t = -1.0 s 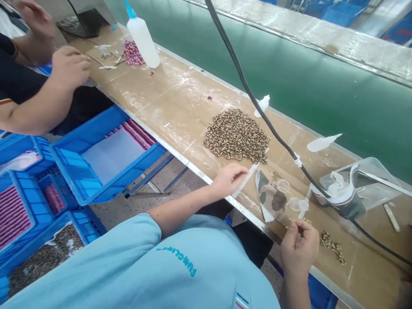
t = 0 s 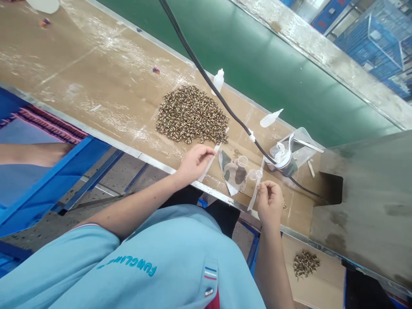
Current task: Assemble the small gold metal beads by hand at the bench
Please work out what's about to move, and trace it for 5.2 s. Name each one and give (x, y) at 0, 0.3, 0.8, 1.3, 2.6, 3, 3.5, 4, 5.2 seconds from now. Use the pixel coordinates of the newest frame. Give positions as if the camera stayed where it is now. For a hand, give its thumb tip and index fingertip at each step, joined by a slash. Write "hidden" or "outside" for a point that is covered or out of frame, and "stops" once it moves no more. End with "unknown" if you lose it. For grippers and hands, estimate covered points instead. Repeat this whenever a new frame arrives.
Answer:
gold metal bead: (214, 154) (237, 183) (237, 184) (237, 184) (238, 185) (237, 185) (237, 185) (237, 183) (240, 193)
left hand: (212, 157)/(216, 157) (240, 185)/(236, 184) (240, 186)/(236, 184) (240, 187)/(236, 185) (238, 184)/(235, 182) (239, 184)/(235, 183) (239, 185)/(234, 183) (240, 185)/(234, 183) (239, 195)/(236, 192)
right hand: (263, 185)/(261, 187) (265, 177)/(263, 181) (263, 176)/(262, 179) (262, 176)/(262, 179) (242, 185)/(240, 189) (241, 186)/(240, 189) (241, 188)/(238, 189) (240, 196)/(237, 185) (242, 200)/(241, 191)

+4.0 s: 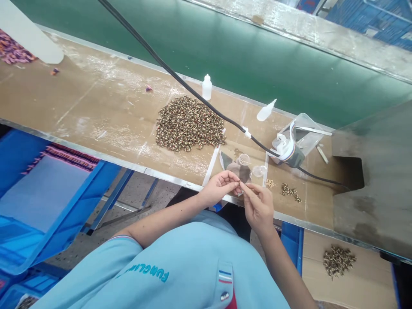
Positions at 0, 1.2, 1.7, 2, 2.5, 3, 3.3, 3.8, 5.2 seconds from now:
gold metal bead: (240, 183) (246, 192) (248, 194) (250, 194) (252, 196) (253, 199) (253, 195) (288, 202) hidden
tiny gold insert: (241, 183) (247, 192) hidden hidden hidden hidden hidden hidden hidden
left hand: (242, 184)/(238, 183) (245, 195)/(242, 192) (247, 198)/(240, 191) unknown

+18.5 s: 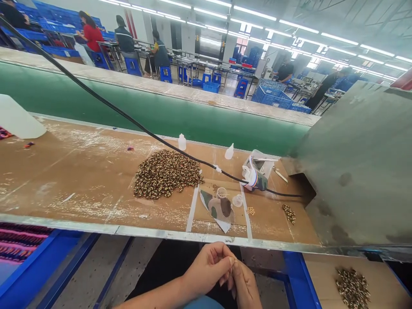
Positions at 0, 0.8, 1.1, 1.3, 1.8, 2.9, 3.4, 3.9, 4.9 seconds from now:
gold metal bead: (234, 260) (227, 226) (223, 220) (224, 221) (224, 223) (222, 218) (222, 219) stops
tiny gold insert: hidden hidden hidden hidden (248, 217) (224, 219) (223, 219) (225, 220) hidden
left hand: (238, 259)/(232, 263) (227, 227)/(223, 235) (223, 221)/(222, 226) (225, 221)/(223, 227) (227, 223)/(225, 225) (224, 218)/(222, 223) (224, 219)/(222, 224) (222, 222)/(225, 224) (221, 224)/(226, 230)
right hand: (233, 261)/(216, 265) (248, 235)/(247, 238) (255, 216)/(255, 219) (253, 215)/(252, 217) (247, 217)/(247, 220) (225, 221)/(222, 221) (225, 223)/(223, 222) (227, 222)/(225, 223) (229, 225)/(225, 226)

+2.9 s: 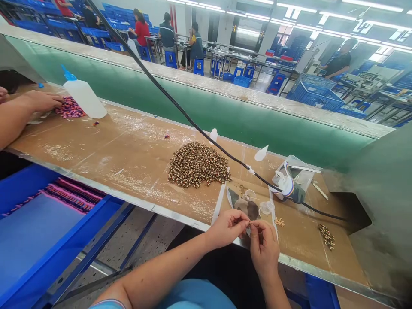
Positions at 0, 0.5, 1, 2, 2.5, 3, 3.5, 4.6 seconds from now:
gold metal bead: (250, 222) (250, 224) (251, 224) (251, 226) (251, 227) (253, 227) (253, 227) (259, 225)
left hand: (254, 223)/(250, 227) (253, 224)/(249, 228) (249, 225)/(251, 229) (248, 228)/(252, 235) (247, 228)/(252, 233) (250, 227)/(254, 232) (250, 227)/(254, 233) (208, 190)/(213, 189)
right hand: (253, 226)/(249, 225) (253, 228)/(250, 226) (255, 228)/(251, 228) (257, 232)/(251, 231) (255, 233)/(251, 231) (256, 229)/(253, 231) (256, 230)/(252, 230) (260, 229)/(259, 228)

